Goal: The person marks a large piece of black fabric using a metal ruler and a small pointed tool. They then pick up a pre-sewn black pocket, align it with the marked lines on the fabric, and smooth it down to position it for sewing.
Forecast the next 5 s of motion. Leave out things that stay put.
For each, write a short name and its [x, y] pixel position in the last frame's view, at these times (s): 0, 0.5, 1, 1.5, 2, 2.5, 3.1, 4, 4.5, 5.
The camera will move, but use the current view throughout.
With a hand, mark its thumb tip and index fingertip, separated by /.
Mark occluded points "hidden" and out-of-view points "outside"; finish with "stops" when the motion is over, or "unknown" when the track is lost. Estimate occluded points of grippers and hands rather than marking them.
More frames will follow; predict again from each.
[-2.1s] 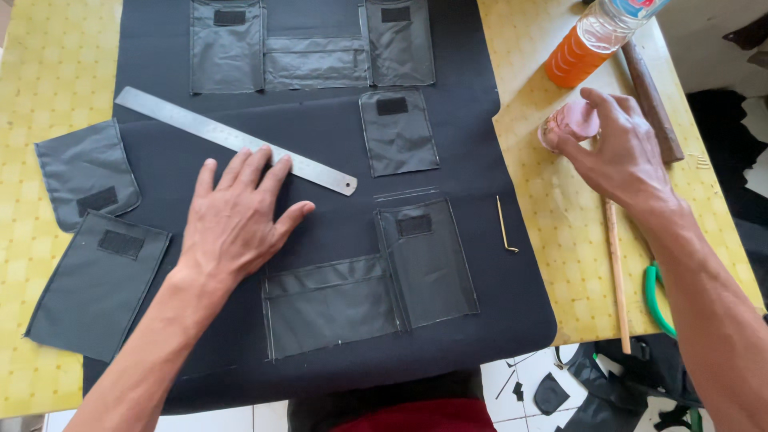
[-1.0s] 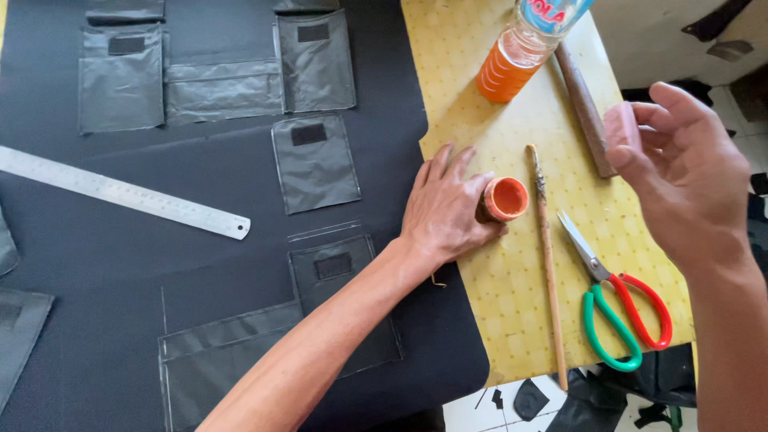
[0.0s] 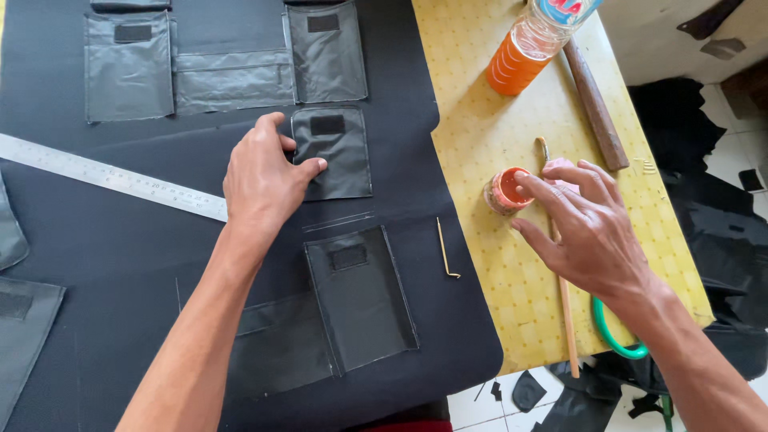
black pocket flap with velcro: [332, 152] [333, 153] [330, 150] [341, 152] [280, 162] [324, 161] [336, 145] [332, 163] [334, 163] [334, 229]
left hand: [321, 164]/[278, 121] [338, 168]/[286, 118] [324, 161]/[283, 118] [314, 154]/[310, 121] [307, 128]/[337, 109] [364, 137]/[389, 144] [282, 175]/[299, 148] [293, 197]/[293, 172] [292, 199]/[290, 171] [286, 203]/[295, 171]
right hand: [515, 219]/[522, 182] [514, 219]/[518, 176] [527, 228]/[532, 183] [531, 237]/[534, 193] [481, 217]/[481, 192] [364, 111]/[365, 83] [367, 118]/[372, 120] [361, 177]/[375, 176] [362, 178]/[376, 176] [361, 178]/[372, 125]

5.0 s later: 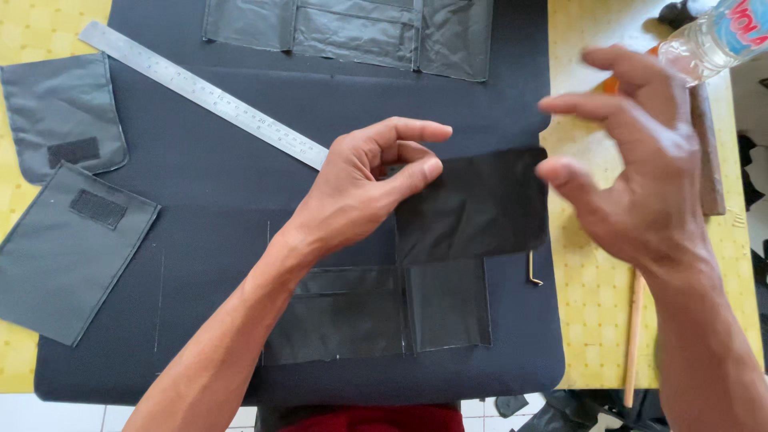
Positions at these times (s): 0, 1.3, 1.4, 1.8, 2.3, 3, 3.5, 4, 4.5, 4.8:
black pocket flap with velcro: [472, 205] [470, 209] [470, 206] [466, 197] [468, 195] [470, 178] [436, 150] stops
left hand: [437, 167]/[451, 135] [438, 168]/[441, 162] [437, 164]/[440, 158] [431, 159]/[435, 153] [432, 158]/[435, 148] [447, 166]/[450, 139] [442, 170]/[454, 151] [438, 175]/[448, 157] [440, 177]/[454, 154] [441, 173]/[452, 150]
right hand: [538, 159]/[549, 106] [521, 208]/[520, 214] [523, 203]/[521, 210] [518, 195]/[515, 199] [513, 191]/[515, 191] [543, 153]/[517, 162] [597, 148]/[611, 120] [551, 183]/[564, 141] [545, 183]/[547, 142] [534, 194]/[526, 163]

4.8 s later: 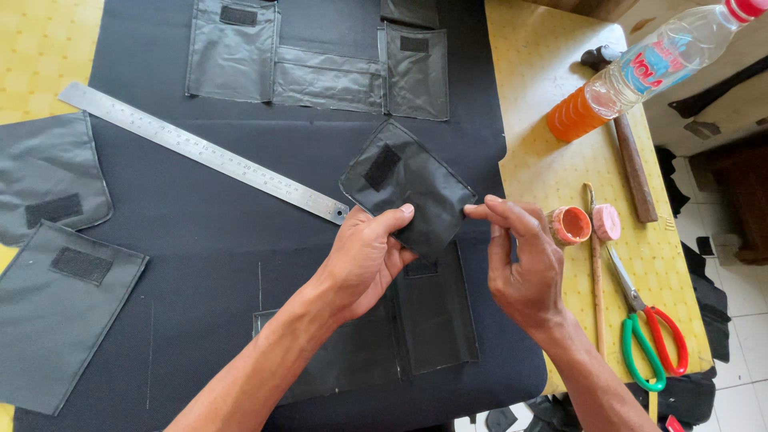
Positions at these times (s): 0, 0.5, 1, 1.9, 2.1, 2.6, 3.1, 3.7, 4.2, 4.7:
left hand: [414, 208]/[422, 186] [415, 209]/[424, 189] [416, 210]/[423, 192] [418, 213]/[431, 205] [418, 212]/[432, 202] [418, 213]/[433, 207] [421, 215]/[439, 220] [419, 214]/[440, 216] [416, 209]/[429, 220] [415, 209]/[421, 214]
right hand: [497, 221]/[487, 196] [492, 233]/[478, 217] [498, 228]/[488, 211] [497, 237]/[484, 222] [498, 236]/[485, 222] [500, 235]/[487, 221] [497, 240]/[479, 224] [495, 242]/[476, 228] [478, 256]/[450, 247] [448, 280]/[424, 273]

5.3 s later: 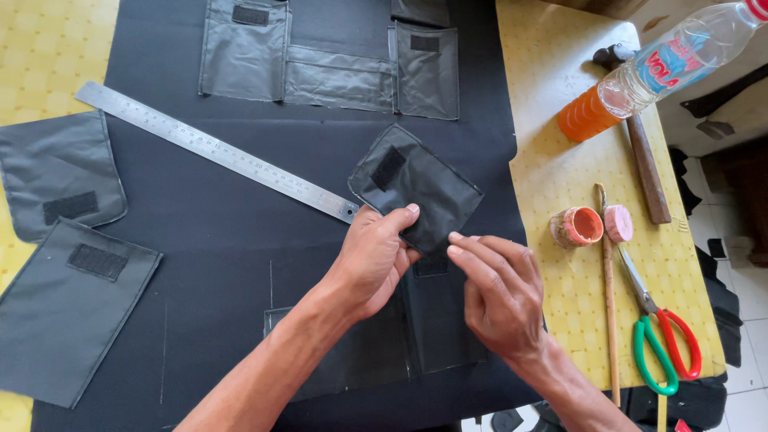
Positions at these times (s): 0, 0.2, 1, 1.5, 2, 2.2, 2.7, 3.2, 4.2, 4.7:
black pocket flap with velcro: [415, 188] [414, 186] [415, 190] [319, 132] [332, 135] [332, 136] [335, 134] [334, 134] [335, 133] [333, 125]
left hand: [421, 207]/[431, 205] [420, 206]/[430, 211] [420, 206]/[438, 206] [327, 148]/[330, 129] [344, 156]/[349, 145] [345, 159]/[347, 149] [348, 157]/[349, 142] [346, 153]/[343, 158] [347, 152]/[350, 144] [346, 147]/[345, 139]
right hand: [480, 262]/[450, 251] [454, 277]/[429, 269] [502, 244]/[480, 228] [525, 229]/[520, 203] [574, 246]/[598, 209] [570, 245]/[596, 211] [576, 246]/[608, 211] [508, 261]/[532, 215] [443, 249]/[444, 203] [409, 252]/[404, 206]

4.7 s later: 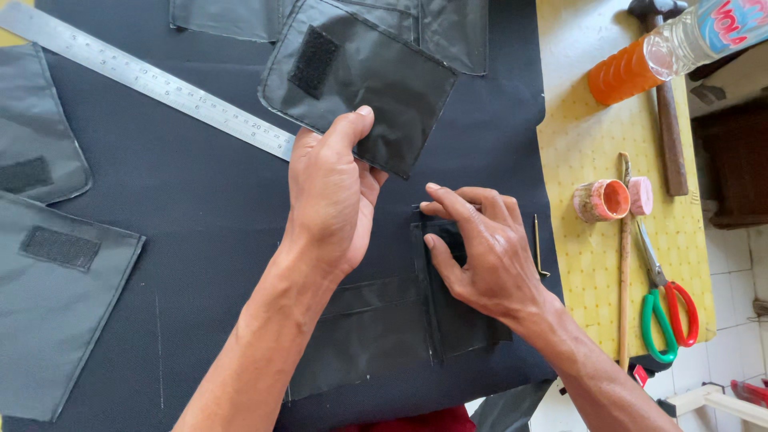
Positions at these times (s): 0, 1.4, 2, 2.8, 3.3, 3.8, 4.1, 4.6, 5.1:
black pocket flap with velcro: [358, 84] [429, 120] [511, 291] [484, 254] [481, 260] [468, 251] [466, 250] [464, 253] [461, 254]
left hand: [373, 113]/[374, 104] [427, 147]/[425, 134] [526, 271]/[522, 261] [456, 243]/[443, 232] [445, 247]/[428, 250] [435, 243]/[404, 237] [435, 238]/[408, 232] [434, 240]/[395, 234] [428, 235]/[390, 228]
right hand: [433, 236]/[432, 185] [551, 149]/[534, 139] [545, 274]/[549, 297] [518, 247]/[523, 259] [517, 256]/[522, 267] [499, 242]/[508, 251] [495, 245]/[504, 252] [495, 245]/[503, 253] [492, 247]/[499, 257]

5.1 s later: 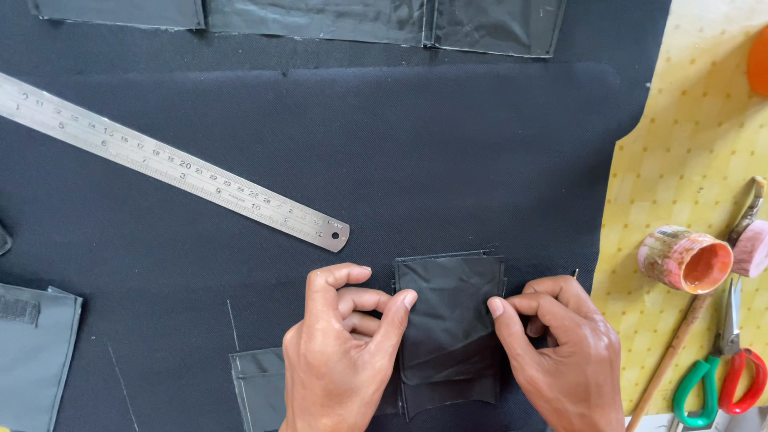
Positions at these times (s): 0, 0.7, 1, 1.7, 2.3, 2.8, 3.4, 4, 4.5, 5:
black pocket flap with velcro: [450, 319] [451, 319] [451, 318] [449, 317] [451, 317] [452, 312] [451, 314] [450, 314] [454, 315] [460, 334]
left hand: [408, 299]/[365, 279] [412, 293]/[367, 278] [413, 295]/[366, 278] [412, 299]/[371, 287] [407, 285]/[403, 288] [408, 281]/[412, 270] [407, 280]/[411, 267] [405, 281]/[409, 270] [410, 285]/[414, 268] [411, 299]/[414, 277]
right hand: [497, 304]/[503, 317] [498, 299]/[505, 317] [497, 299]/[504, 316] [497, 299]/[501, 314] [497, 295]/[506, 317] [496, 294]/[503, 310] [497, 292]/[503, 315] [502, 297]/[497, 279] [508, 290]/[500, 266] [542, 305]/[494, 274]

